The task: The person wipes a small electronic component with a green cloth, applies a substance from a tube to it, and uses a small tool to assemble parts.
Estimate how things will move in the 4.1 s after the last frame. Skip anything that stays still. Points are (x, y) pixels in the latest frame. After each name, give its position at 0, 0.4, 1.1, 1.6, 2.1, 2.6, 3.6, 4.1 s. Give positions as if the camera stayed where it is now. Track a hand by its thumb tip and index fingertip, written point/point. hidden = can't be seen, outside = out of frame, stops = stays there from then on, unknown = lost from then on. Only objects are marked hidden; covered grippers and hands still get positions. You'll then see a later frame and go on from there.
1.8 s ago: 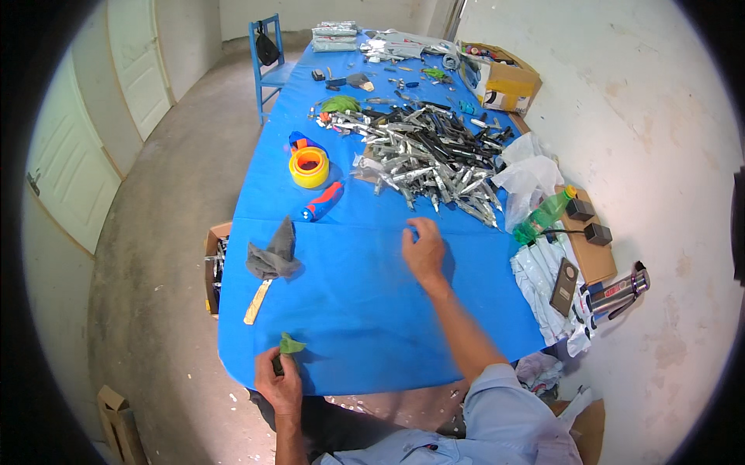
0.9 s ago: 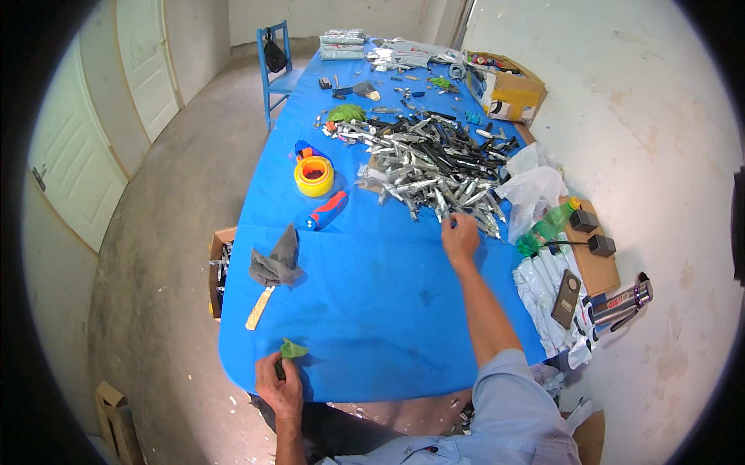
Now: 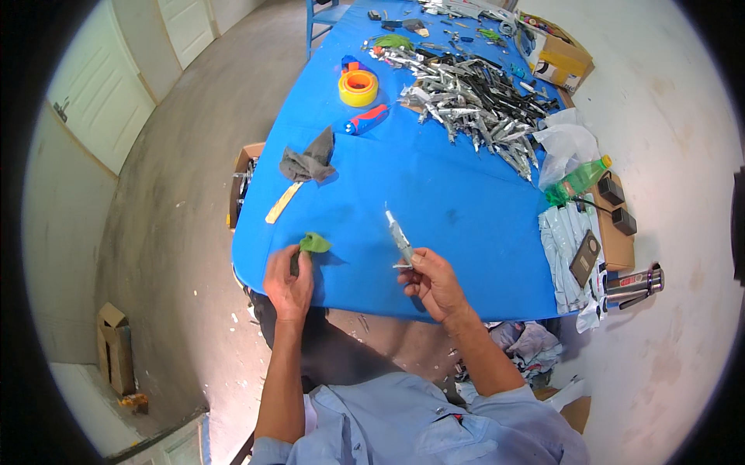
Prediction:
small silver tube: (399, 238) (393, 271) (346, 326) (343, 351) (387, 320) stops
left hand: (302, 254)/(296, 247) (312, 281)/(295, 263) (331, 336)/(340, 336) (328, 339)/(335, 346) (370, 348)/(362, 329) (378, 331)/(374, 318) stops
right hand: (414, 255)/(404, 255) (403, 284)/(387, 283) (358, 330)/(346, 336) (354, 364)/(351, 336) (371, 333)/(374, 323) (373, 325)/(379, 313) (371, 327)/(374, 321) (370, 327)/(373, 322)

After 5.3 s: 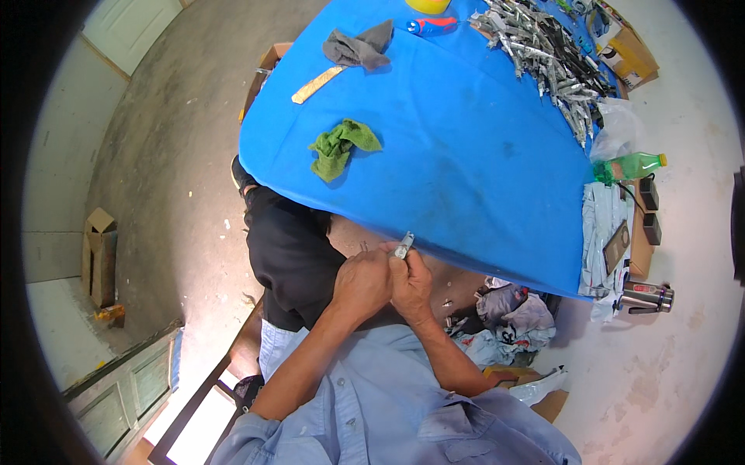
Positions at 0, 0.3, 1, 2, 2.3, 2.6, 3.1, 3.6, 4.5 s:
small silver tube: (403, 246) (402, 247) (403, 246) (380, 248) (389, 244) (389, 254) (399, 246) (399, 246) (416, 234)
left hand: (394, 265)/(384, 262) (393, 268)/(382, 266) (393, 264)/(388, 257) (394, 292)/(403, 288) (401, 290)/(408, 286) (399, 289)/(403, 286) (402, 285)/(393, 274) (400, 283)/(391, 274) (402, 270)/(395, 257)
right hand: (392, 257)/(386, 247) (393, 256)/(386, 250) (394, 255)/(388, 249) (378, 272)/(379, 254) (383, 265)/(388, 243) (393, 262)/(380, 256) (395, 255)/(383, 254) (396, 255)/(381, 254) (426, 227)/(409, 218)

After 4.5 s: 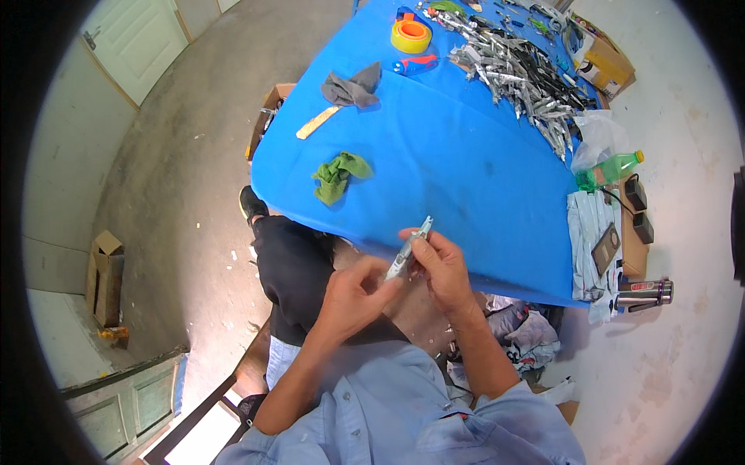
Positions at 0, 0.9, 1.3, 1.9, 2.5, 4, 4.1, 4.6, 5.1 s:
green cloth: (339, 176) (342, 173) (338, 179) (377, 162) (381, 167) (385, 168) (368, 164) (389, 169) (355, 163)
small silver tube: (407, 249) (398, 151) (383, 160) (396, 169) hidden (399, 177) (391, 173) stops
left hand: (396, 282)/(390, 271) (334, 194)/(324, 174) (332, 183)/(328, 172) (371, 163)/(368, 158) (377, 169)/(377, 159) (383, 170)/(383, 163) (369, 167)/(368, 161) (387, 173)/(387, 167) (357, 168)/(354, 163)
right hand: (416, 241)/(401, 235) (421, 144)/(417, 142) (395, 162)/(397, 150) (388, 172)/(389, 166) (389, 175)/(392, 170) stops

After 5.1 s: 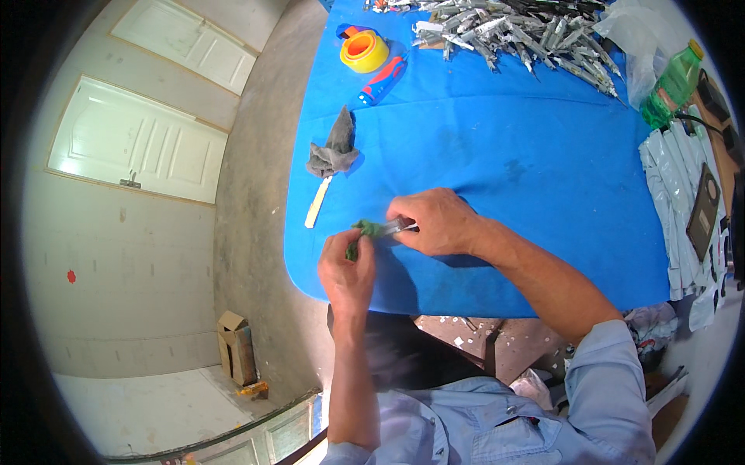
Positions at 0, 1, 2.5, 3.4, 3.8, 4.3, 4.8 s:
green cloth: (363, 231) (381, 227) (388, 228) (373, 231) (353, 239) (385, 227) (389, 224)
small silver tube: (395, 227) (406, 223) (410, 224) (398, 228) (387, 228) (405, 226) (404, 226)
left hand: (364, 238)/(359, 234) (381, 234)/(375, 228) (385, 237)/(380, 230) (374, 237)/(371, 231) (354, 243)/(350, 241) (377, 230)/(373, 226) (386, 230)/(379, 226)

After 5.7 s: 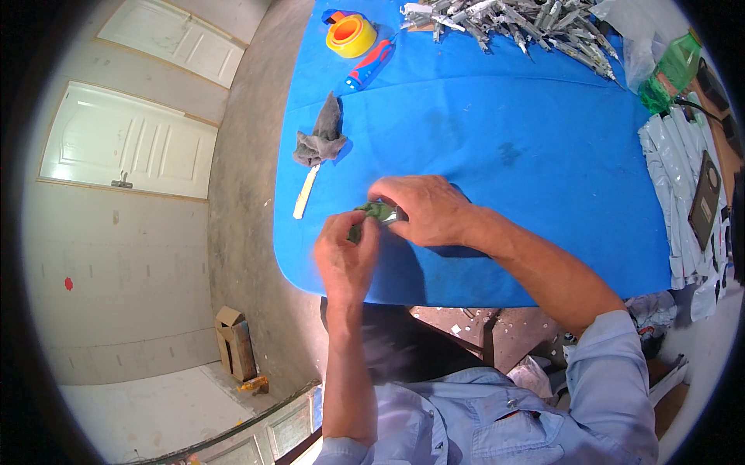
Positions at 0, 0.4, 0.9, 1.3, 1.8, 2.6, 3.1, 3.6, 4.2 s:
green cloth: (371, 213) (385, 213) (372, 214) (385, 211) (356, 218) (363, 217) (386, 208) (364, 221) (377, 216)
left hand: (368, 219)/(361, 216) (380, 220)/(375, 213) (368, 221)/(362, 216) (383, 219)/(379, 212) (355, 225)/(348, 221) (362, 224)/(358, 217) (391, 220)/(387, 213) (362, 227)/(357, 221) (377, 224)/(370, 217)

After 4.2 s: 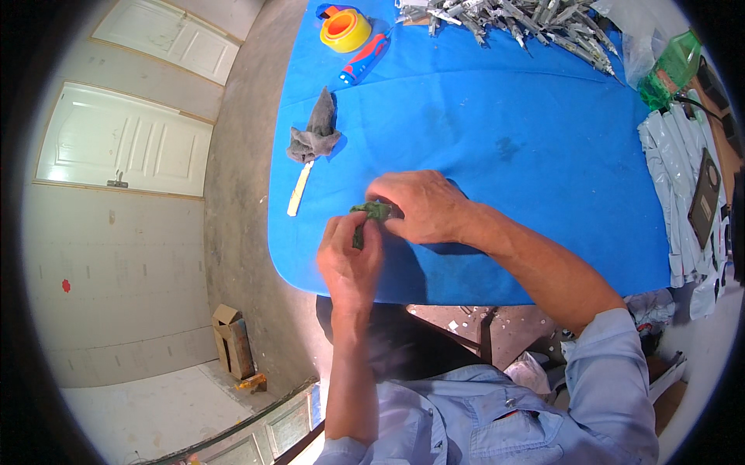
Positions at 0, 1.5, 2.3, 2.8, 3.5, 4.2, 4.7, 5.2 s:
green cloth: (371, 213) (380, 213) (367, 215) (335, 224) (343, 224) (332, 227) (348, 229) (361, 224)
small silver tube: (395, 212) hidden (390, 212) (371, 214) (378, 216) (371, 220) (374, 222) (385, 217)
left hand: (371, 221)/(364, 214) (375, 223)/(370, 215) (366, 221)/(361, 217) (334, 226)/(330, 222) (344, 231)/(339, 226) (326, 230)/(320, 226) (342, 236)/(339, 233) (355, 232)/(351, 225)

